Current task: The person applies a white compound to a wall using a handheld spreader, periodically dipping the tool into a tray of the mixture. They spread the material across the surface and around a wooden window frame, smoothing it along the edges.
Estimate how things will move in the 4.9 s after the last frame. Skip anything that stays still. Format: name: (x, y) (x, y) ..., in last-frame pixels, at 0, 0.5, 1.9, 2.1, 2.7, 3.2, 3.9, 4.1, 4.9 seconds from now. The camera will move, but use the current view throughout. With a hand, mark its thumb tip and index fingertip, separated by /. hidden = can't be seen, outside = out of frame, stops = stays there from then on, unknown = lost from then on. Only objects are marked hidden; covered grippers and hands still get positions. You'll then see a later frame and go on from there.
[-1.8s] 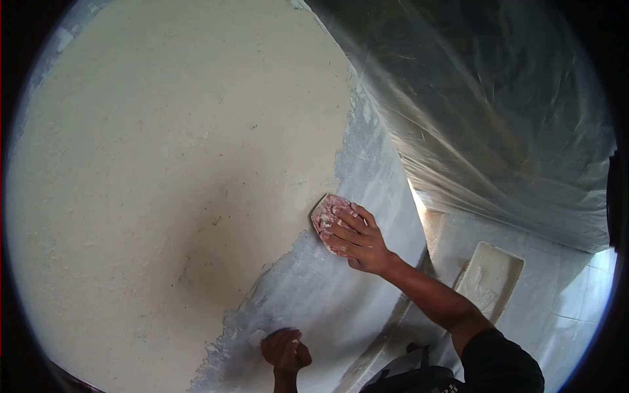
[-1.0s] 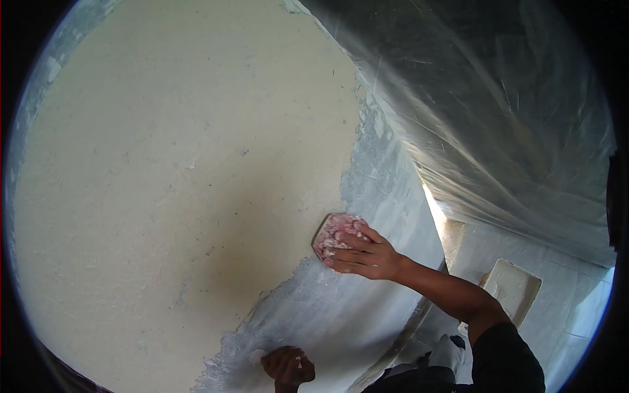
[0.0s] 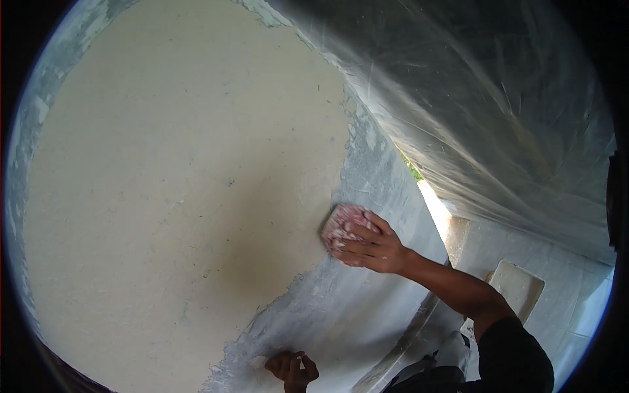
red plastic spreader: (346, 230) (355, 220) (423, 263) (444, 313) (489, 352) (512, 321) (484, 328) (480, 336) (508, 321)
left hand: (300, 357)/(302, 358) (301, 359)/(299, 358) (347, 352)/(348, 346) (405, 348)/(408, 341) (448, 360)/(449, 356) (469, 334)/(466, 333) (443, 341)/(441, 341) stops
right hand: (345, 258)/(334, 255) (356, 238)/(344, 237) (422, 275)/(421, 256) (449, 307)/(446, 298) (492, 350)/(496, 344) (508, 325)/(511, 314) (478, 332)/(478, 324) (473, 339)/(474, 338) (510, 320)/(514, 314)

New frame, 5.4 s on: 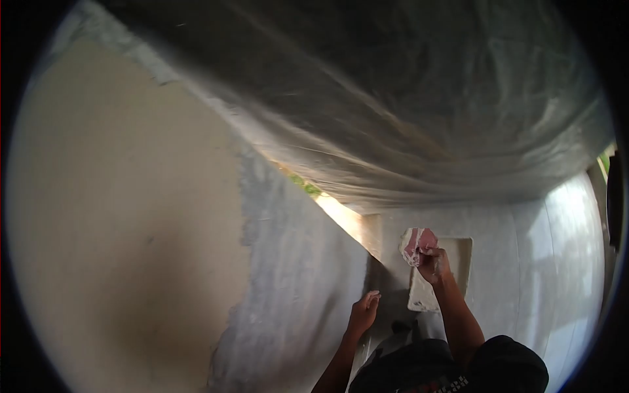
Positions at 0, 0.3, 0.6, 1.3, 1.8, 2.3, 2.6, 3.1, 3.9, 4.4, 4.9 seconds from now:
red plastic spreader: (419, 246) (341, 206) (276, 155) (253, 153) (272, 150) (257, 168) (264, 175) (262, 169) (263, 165) (265, 166) (248, 150)
left hand: (375, 297)/(377, 293) (323, 290)/(322, 280) (294, 300)/(296, 294) (301, 294)/(299, 295) stops
right hand: (424, 250)/(419, 234) (349, 215)/(341, 193) (286, 168)/(273, 147) (266, 161)/(253, 160) (270, 160)/(264, 147) (266, 181)/(257, 174) (268, 188)/(264, 186) (264, 182)/(261, 180) (264, 178)/(256, 175) (271, 180)/(259, 175) (256, 165)/(244, 158)

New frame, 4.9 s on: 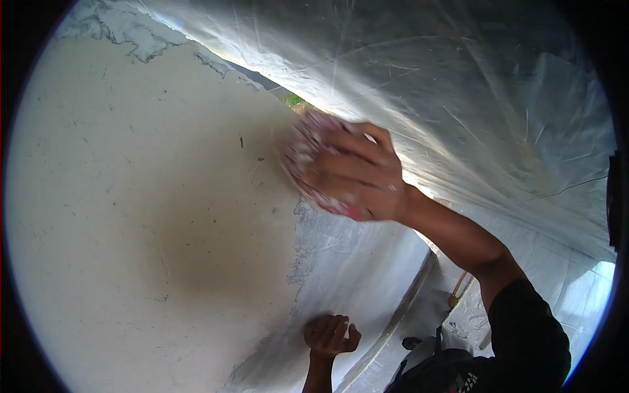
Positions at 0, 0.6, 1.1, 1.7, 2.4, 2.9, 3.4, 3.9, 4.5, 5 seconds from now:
red plastic spreader: (322, 163) (319, 172) (335, 195) (347, 212) (308, 188) (324, 224) (325, 232) (332, 254) (324, 178) (324, 232)
right hand: (331, 187)/(312, 182) (338, 199)/(311, 195) (343, 219)/(325, 210) (352, 233)/(340, 222) (320, 221)/(291, 209) (334, 250)/(313, 244) (337, 255)/(316, 251) (340, 270)/(319, 266) (331, 211)/(313, 185) (323, 257)/(311, 238)

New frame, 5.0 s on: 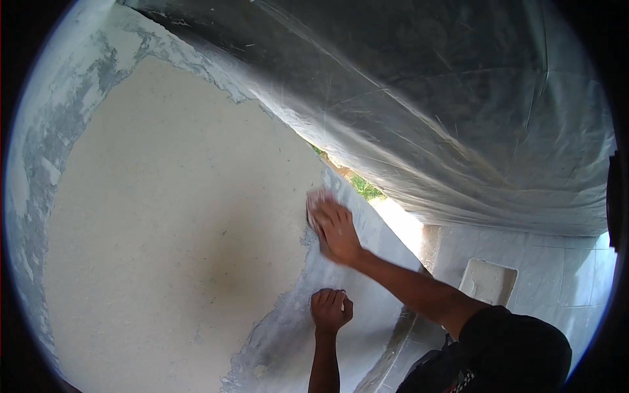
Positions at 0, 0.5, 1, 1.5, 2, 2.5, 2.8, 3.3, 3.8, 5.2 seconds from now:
red plastic spreader: (322, 210) (313, 261) (365, 289) (476, 315) (477, 340) (470, 353) (473, 337) (479, 325) (456, 321) (414, 241)
left hand: (344, 297)/(344, 295) (342, 318)/(343, 317) (346, 328)/(347, 327) (443, 335)/(444, 333) (454, 344)/(454, 349) (456, 327)/(457, 338) (454, 327)/(456, 337) (454, 328)/(456, 338) (447, 324)/(458, 328) (388, 291)/(389, 283)
right hand: (322, 230)/(314, 212) (323, 270)/(310, 259) (364, 299)/(362, 287) (478, 319)/(481, 304) (471, 349)/(474, 337) (461, 363)/(462, 355) (464, 348)/(467, 340) (471, 334)/(474, 322) (450, 327)/(452, 319) (426, 244)/(420, 227)

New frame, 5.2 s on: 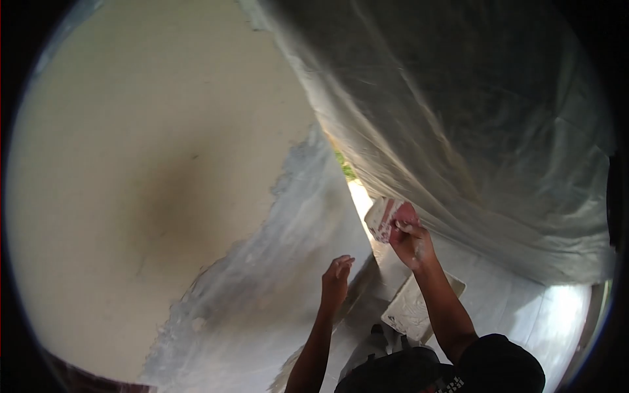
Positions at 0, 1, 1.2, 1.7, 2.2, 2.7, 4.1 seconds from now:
red plastic spreader: (390, 219) (288, 193) (300, 200) (294, 184) (288, 210) (318, 190) (302, 160)
left hand: (348, 264)/(348, 257) (263, 281)/(262, 277) stops
right hand: (401, 225)/(398, 207) (287, 214)/(273, 207) (296, 221)/(284, 213) (290, 206)/(280, 197) (282, 226)/(272, 217) (313, 208)/(304, 198) (305, 181)/(291, 163)

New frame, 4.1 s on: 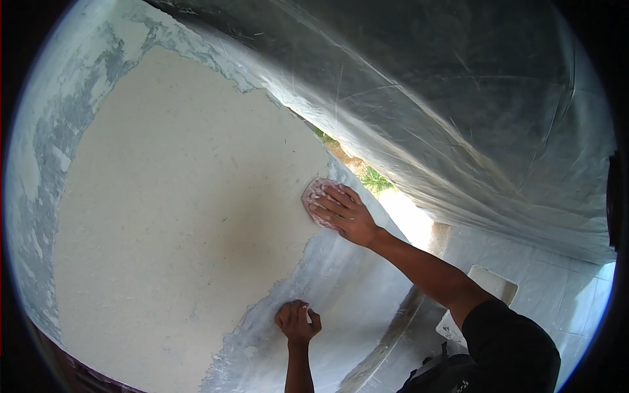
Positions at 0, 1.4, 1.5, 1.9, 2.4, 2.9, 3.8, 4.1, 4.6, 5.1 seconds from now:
red plastic spreader: (325, 202) (353, 221) (354, 212) (350, 215) (341, 205) (349, 212) (465, 341) (479, 340) (461, 346) (469, 360)
left hand: (308, 312)/(305, 308) (309, 309)/(306, 306) (309, 310)/(307, 306) (310, 309)/(307, 306) (310, 310)/(307, 306) (310, 310)/(307, 306) (423, 349)/(426, 341) (443, 355)/(441, 353) (444, 332)/(447, 341) (444, 330)/(447, 340)
right hand: (333, 221)/(313, 209) (356, 236)/(339, 225) (355, 228)/(341, 215) (356, 230)/(339, 217) (344, 222)/(328, 204) (353, 228)/(336, 210) (466, 343)/(466, 333) (476, 347)/(481, 336) (452, 354)/(456, 343) (464, 371)/(463, 360)

